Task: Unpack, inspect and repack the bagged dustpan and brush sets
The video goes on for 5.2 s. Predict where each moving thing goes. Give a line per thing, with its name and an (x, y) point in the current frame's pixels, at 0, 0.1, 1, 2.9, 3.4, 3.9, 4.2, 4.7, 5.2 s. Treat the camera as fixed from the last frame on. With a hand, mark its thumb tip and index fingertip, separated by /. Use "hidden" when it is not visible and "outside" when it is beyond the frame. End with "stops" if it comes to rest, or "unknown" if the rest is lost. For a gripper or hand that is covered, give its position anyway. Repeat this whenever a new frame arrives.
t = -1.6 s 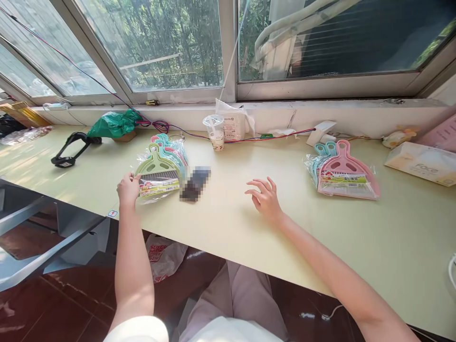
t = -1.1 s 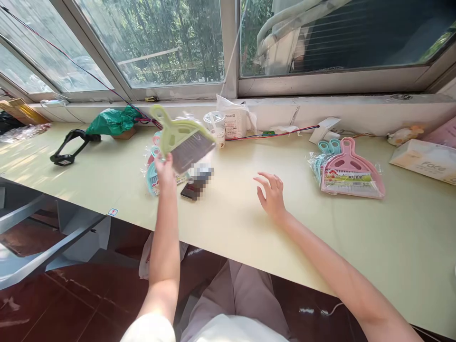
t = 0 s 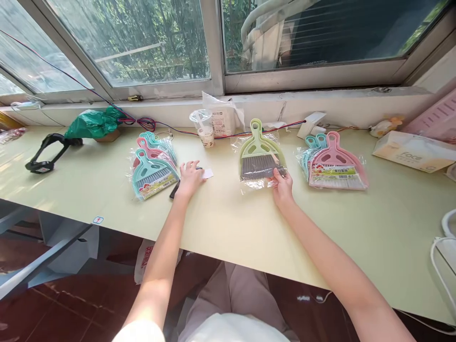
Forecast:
green dustpan: (259, 155) (257, 157) (256, 158) (266, 162) (251, 172) (256, 183) (221, 161) (257, 184) (262, 186)
green hand brush: (259, 159) (257, 160) (256, 159) (265, 166) (254, 171) (260, 189) (264, 182) (259, 188) (261, 189)
clear plastic bag: (259, 161) (258, 163) (252, 158) (215, 253) stops
right hand: (274, 168)/(278, 170) (274, 168)/(278, 170) (270, 169)/(277, 167) (276, 178)/(284, 174) (254, 169)/(253, 165) (259, 174)/(262, 174) (267, 176)/(267, 170) (262, 170)/(263, 173) (265, 174)/(269, 165)

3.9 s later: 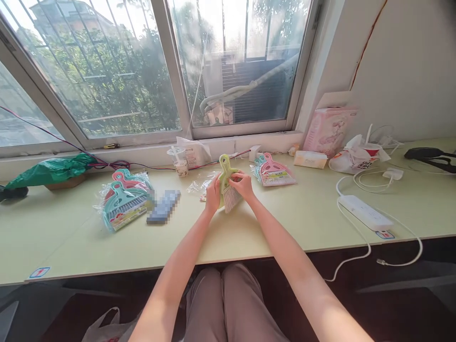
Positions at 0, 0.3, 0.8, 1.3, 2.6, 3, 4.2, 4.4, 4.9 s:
green dustpan: (226, 184) (197, 177) (227, 187) (231, 187) (230, 187) (228, 184) (191, 179) stops
green hand brush: (229, 188) (229, 177) (229, 189) (231, 190) (230, 189) (229, 186) (192, 181) stops
left hand: (220, 179)/(223, 173) (184, 175)/(189, 174) (228, 186)/(226, 177) (225, 183)/(226, 180) (222, 180)/(225, 178) unknown
right hand: (227, 180)/(229, 181) (231, 174)/(231, 174) (229, 177)/(230, 181) (231, 179)/(233, 175) (231, 178)/(235, 177) (240, 171)/(236, 171) (205, 228)/(198, 212) (218, 220)/(211, 198) (220, 227)/(212, 221)

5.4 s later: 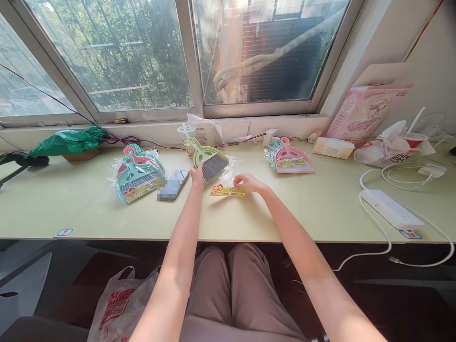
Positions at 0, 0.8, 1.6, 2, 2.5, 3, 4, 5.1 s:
green dustpan: (208, 160) (233, 162) (237, 158) (251, 158) (245, 175) (235, 174) (236, 156) (238, 160)
green hand brush: (210, 162) (233, 162) (237, 157) (251, 157) (244, 174) (233, 172) (236, 155) (238, 159)
clear plastic bag: (226, 171) (226, 171) (226, 171) (214, 171) (205, 168) (220, 155) (232, 145) (237, 161)
printed paper label: (228, 191) (235, 177) (243, 166) (256, 162) (252, 178) (239, 177) (241, 164) (241, 167)
left hand: (204, 159)/(202, 162) (233, 172)/(230, 165) (234, 167)/(234, 162) (233, 180)/(230, 175) (216, 173)/(218, 175) (228, 167)/(228, 164) (217, 153)/(233, 157) (237, 172)/(238, 167)
right hand: (234, 190)/(235, 188) (246, 167)/(239, 169) (243, 164)/(246, 163) (256, 165)/(258, 160) (254, 175)/(253, 171) (240, 175)/(242, 170) (241, 164)/(245, 163) (244, 162)/(245, 163)

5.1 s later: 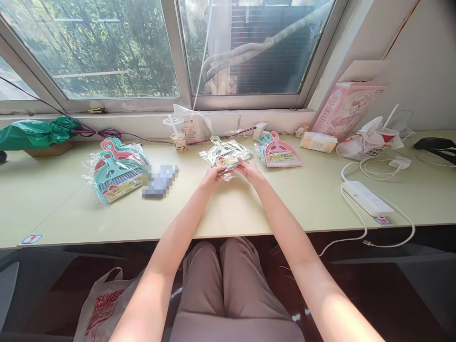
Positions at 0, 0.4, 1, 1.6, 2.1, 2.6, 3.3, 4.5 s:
green dustpan: (228, 155) (223, 157) (222, 162) (222, 164) (224, 156) (234, 151) (273, 157) (279, 158)
green hand brush: (228, 154) (223, 156) (222, 161) (222, 163) (224, 157) (234, 151) (273, 157) (278, 158)
clear plastic bag: (227, 156) (221, 157) (220, 162) (223, 164) (225, 157) (234, 152) (273, 159) (279, 159)
printed paper label: (231, 162) (225, 161) (223, 167) (223, 168) (225, 169) (233, 162) (273, 172) (279, 167)
black smartphone: (160, 181) (160, 181) (160, 181) (160, 181) (160, 181) (160, 181) (160, 181) (171, 159)
left hand: (227, 167)/(228, 162) (215, 166)/(213, 159) unknown
right hand: (234, 157)/(235, 157) (232, 163)/(229, 161) (235, 162)/(233, 160) (232, 163)/(232, 165) (233, 163)/(235, 154) (241, 156)/(248, 148) (286, 169)/(288, 158) (292, 165)/(298, 160)

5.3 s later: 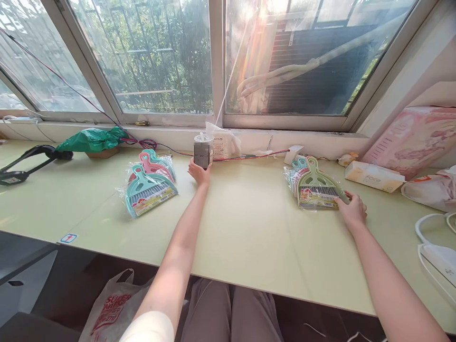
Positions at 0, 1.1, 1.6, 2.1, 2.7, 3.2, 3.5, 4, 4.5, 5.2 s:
green dustpan: (318, 188) (326, 198) stops
green hand brush: (318, 188) hidden (325, 198) stops
clear plastic bag: (318, 190) (326, 201) stops
printed paper label: (318, 200) hidden (329, 211) stops
black smartphone: (202, 155) (204, 165) stops
teal dustpan: (149, 192) (146, 193) (193, 185) (240, 177) (243, 187) (254, 186) (257, 184) (253, 184) (238, 185) (255, 197)
teal hand brush: (150, 193) (147, 194) (194, 186) (241, 177) (243, 187) (254, 186) (258, 184) (253, 183) (239, 188) (256, 200)
clear plastic bag: (150, 195) (147, 197) (193, 189) (242, 180) (242, 191) (208, 183) (173, 187) (170, 200) stops
printed paper label: (154, 201) (151, 205) (196, 198) (248, 190) (252, 200) (268, 196) (274, 195) (269, 197) (285, 212) (335, 258)
left hand: (209, 164)/(193, 156) (139, 200)/(121, 199) unknown
right hand: (334, 197)/(342, 193) (326, 197)/(316, 190) (245, 203)/(235, 194) (254, 188)/(251, 195) (253, 193)/(258, 187) (269, 192)/(271, 185) (271, 190)/(274, 184) (263, 191)/(267, 187) (263, 190)/(269, 181) (256, 189)/(257, 189)

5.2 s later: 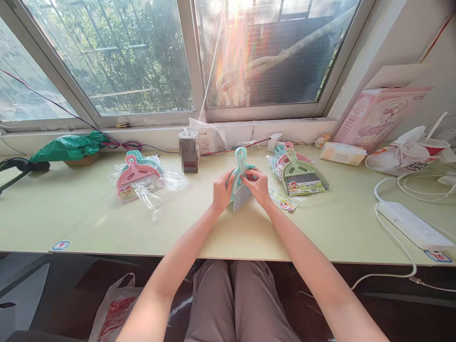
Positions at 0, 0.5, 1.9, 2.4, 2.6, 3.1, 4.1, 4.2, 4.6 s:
teal dustpan: (240, 182) (217, 177) (238, 184) (240, 186) (239, 185) (237, 184) (232, 181) stops
teal hand brush: (242, 185) (244, 179) (238, 187) (241, 189) (239, 188) (237, 185) (232, 180) stops
printed paper label: (283, 201) (283, 201) (283, 201) (283, 201) (283, 201) (275, 202) (243, 193) stops
left hand: (236, 175)/(239, 169) (204, 169)/(206, 169) (238, 178)/(238, 173) (239, 177)/(239, 174) (235, 176)/(235, 173) unknown
right hand: (241, 176)/(242, 176) (244, 170)/(246, 176) (247, 172)/(251, 168) (244, 174)/(244, 172) (248, 171)/(245, 169) (260, 194)/(261, 187) (244, 183)/(246, 185) stops

